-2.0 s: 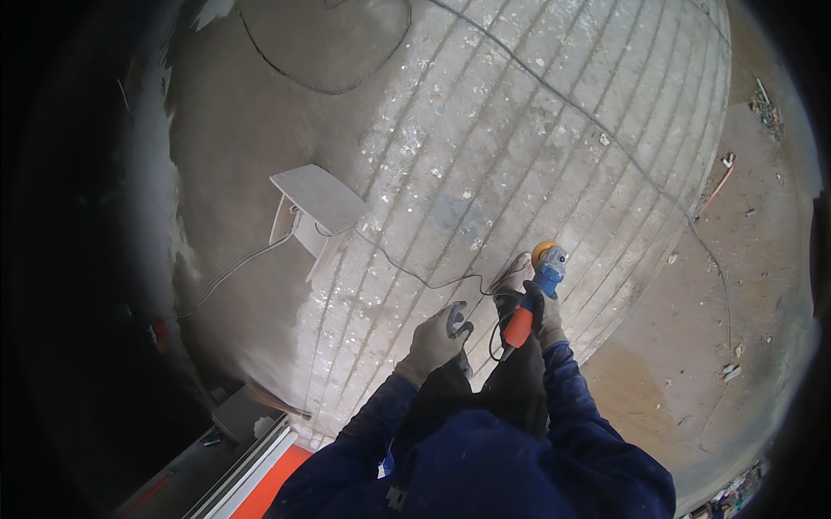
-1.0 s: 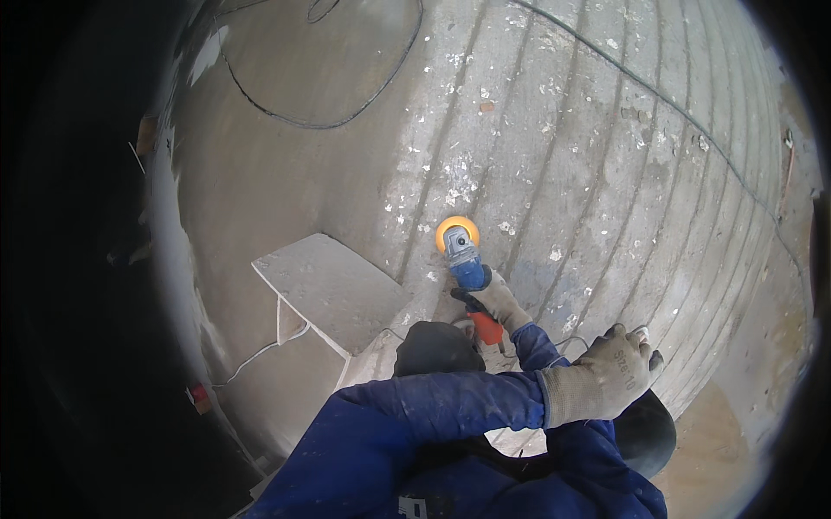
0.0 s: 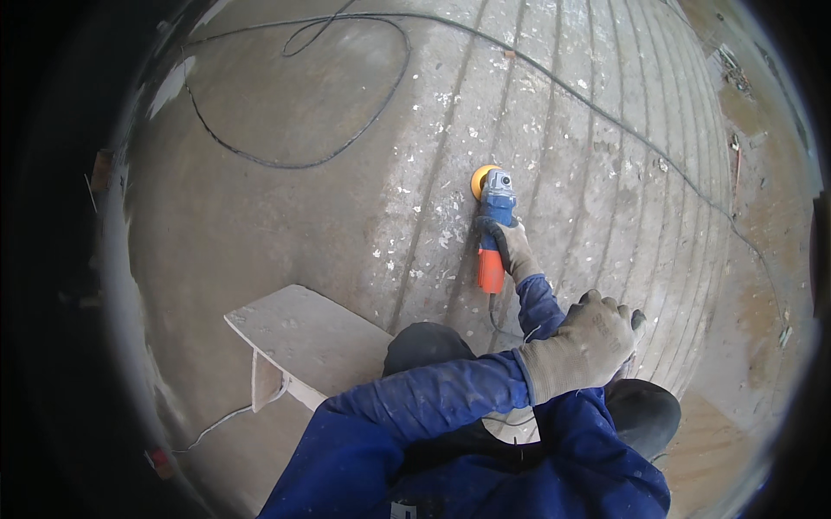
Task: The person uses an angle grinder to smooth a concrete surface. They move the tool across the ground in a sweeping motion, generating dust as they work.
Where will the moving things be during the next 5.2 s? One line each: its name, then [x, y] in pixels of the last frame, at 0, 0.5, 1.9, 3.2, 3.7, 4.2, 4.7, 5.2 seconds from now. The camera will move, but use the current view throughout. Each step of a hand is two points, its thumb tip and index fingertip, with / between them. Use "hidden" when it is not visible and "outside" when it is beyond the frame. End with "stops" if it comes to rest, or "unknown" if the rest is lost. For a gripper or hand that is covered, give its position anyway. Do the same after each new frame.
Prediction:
blue and orange angle grinder: [493, 223] [489, 241] [460, 278] [591, 303] [602, 298] [570, 248] [625, 272] [617, 229]
left hand: [608, 353]/[620, 324] [606, 342]/[621, 311] [618, 359]/[630, 328] [615, 386]/[634, 362] [603, 367]/[624, 337] [463, 272]/[456, 211] [468, 280]/[454, 218] [468, 281]/[453, 222]
right hand: [477, 229]/[481, 228] [472, 250]/[477, 246] [455, 291]/[463, 284] [558, 321]/[565, 310] [600, 289]/[594, 292] [566, 241]/[563, 246] [625, 257]/[618, 263] [609, 215]/[603, 223]

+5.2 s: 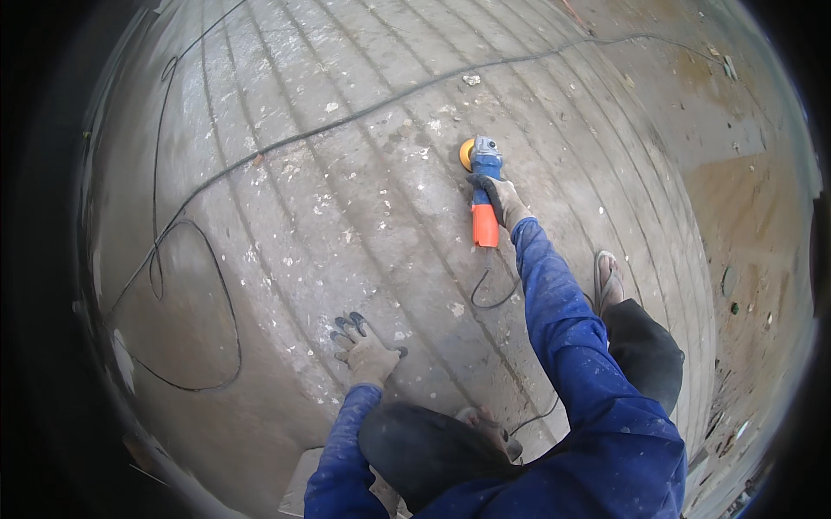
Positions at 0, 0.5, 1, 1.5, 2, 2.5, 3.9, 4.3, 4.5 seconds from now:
blue and orange angle grinder: [484, 184] [477, 181] [450, 174] [370, 211] [439, 159] [432, 166] [333, 264] [324, 248] [330, 273]
left hand: [400, 353]/[349, 323] [402, 356]/[350, 324] [403, 354]/[354, 324] [403, 355]/[352, 323] [404, 355]/[353, 325] [407, 353]/[359, 324] [407, 349]/[363, 318] stops
right hand: [462, 183]/[469, 191] [462, 178]/[465, 185] [433, 169]/[440, 177] [359, 210]/[371, 211] [422, 153]/[431, 159] [414, 160]/[422, 165] [315, 274]/[329, 267] [307, 263]/[321, 259] [318, 280]/[329, 271]

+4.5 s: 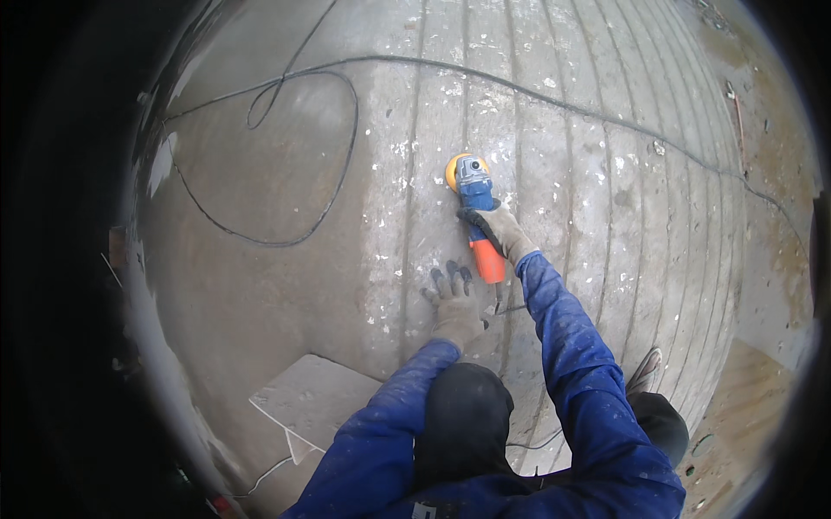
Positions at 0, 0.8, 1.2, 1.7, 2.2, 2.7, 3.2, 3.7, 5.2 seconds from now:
blue and orange angle grinder: [479, 213] [456, 170] [557, 227] [513, 247] [584, 284] [597, 254] [535, 279] [678, 303] [702, 341]
left hand: [488, 320]/[469, 275] [487, 319]/[468, 272] [487, 324]/[466, 273] [469, 345]/[434, 301] [466, 343]/[430, 304] [466, 341]/[431, 303] [452, 343]/[422, 302] [437, 343]/[406, 303] [691, 404]/[678, 395]
right hand: [467, 211]/[476, 209] [439, 168]/[452, 173] [545, 220]/[548, 223] [501, 249]/[509, 248] [572, 276]/[573, 276] [586, 245]/[586, 250] [528, 286]/[535, 280] [681, 291]/[674, 293] [703, 334]/[691, 335]

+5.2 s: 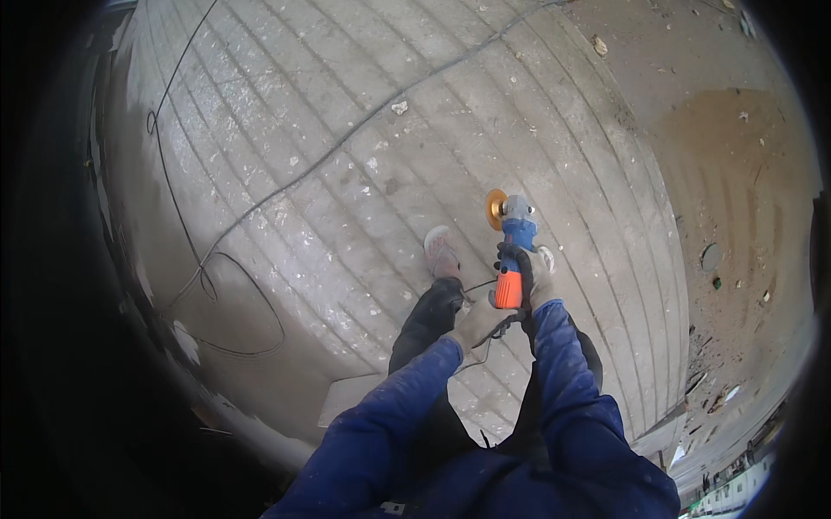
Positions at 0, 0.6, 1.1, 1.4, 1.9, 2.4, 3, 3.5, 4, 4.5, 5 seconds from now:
blue and orange angle grinder: [515, 247] [437, 201] [525, 139] [452, 159] [430, 151] [467, 118] [536, 129] [522, 171] [593, 185] [559, 128] [596, 148]
left hand: [519, 314]/[510, 306] [459, 266]/[462, 270] [470, 241]/[475, 246] [467, 240]/[471, 242] [406, 221]/[400, 187] [483, 270]/[491, 248] [488, 263]/[500, 239] [507, 265]/[522, 242] [497, 265]/[517, 238] [501, 263]/[518, 234] [486, 252]/[505, 217]
right hand: [503, 248]/[503, 247] [437, 215]/[448, 198] [509, 139]/[520, 137] [445, 168]/[458, 155] [422, 160]/[437, 147] [454, 120]/[465, 121] [523, 124]/[530, 130] [510, 172]/[524, 171] [588, 175]/[588, 183] [549, 122]/[555, 129] [588, 139]/[591, 146]

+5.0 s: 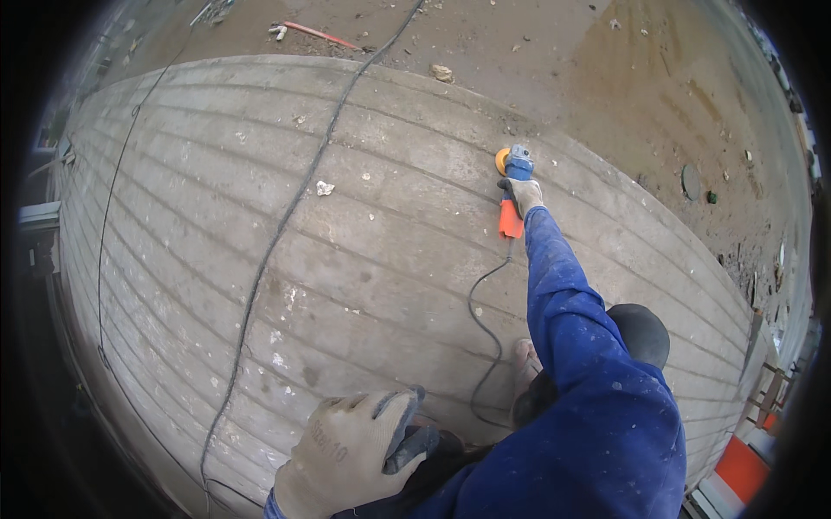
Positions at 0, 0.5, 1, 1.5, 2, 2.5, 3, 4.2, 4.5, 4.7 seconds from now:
blue and orange angle grinder: [515, 187] [455, 205] [404, 193] [425, 187] [412, 188] [417, 183] [384, 205] [423, 171] [413, 170] [438, 154]
left hand: [411, 455]/[412, 395] [363, 343]/[331, 322] [370, 342]/[330, 313] [370, 343]/[332, 314] [372, 342]/[332, 314] [356, 314]/[317, 282] [356, 303]/[317, 259] [352, 308]/[313, 268] unknown
right hand: [501, 185]/[508, 189] [438, 207]/[450, 209] [389, 198]/[402, 201] [408, 189]/[421, 195] [399, 194]/[411, 196] [398, 185]/[411, 188] [370, 210]/[385, 206] [409, 169]/[421, 173] [400, 171]/[413, 174] [422, 156]/[435, 162]

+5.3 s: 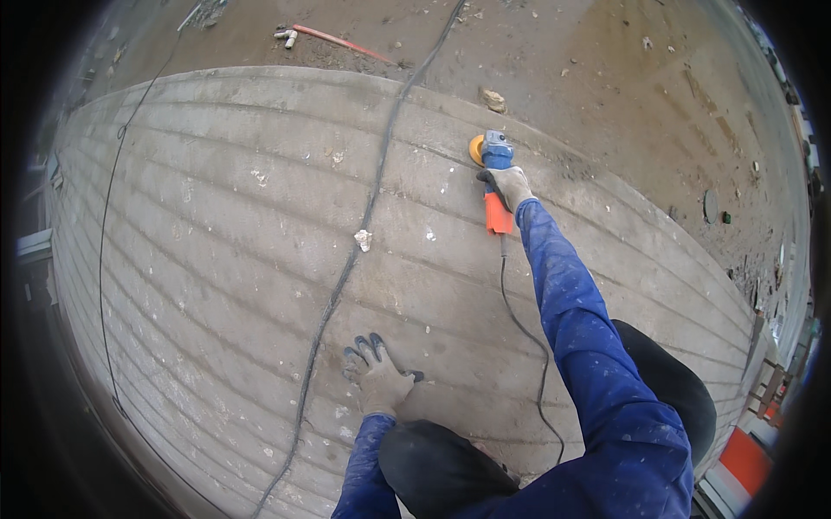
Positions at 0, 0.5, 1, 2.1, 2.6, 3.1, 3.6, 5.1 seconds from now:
blue and orange angle grinder: [497, 176] [483, 162] [576, 211] [564, 216] [602, 246] [605, 238] [597, 232] [434, 164]
right hand: [481, 176]/[491, 183] [469, 165]/[479, 168] [563, 204]/[567, 211] [553, 214]/[560, 221] [594, 234]/[595, 241] [598, 224]/[597, 233] [590, 218]/[589, 226] [424, 166]/[438, 170]

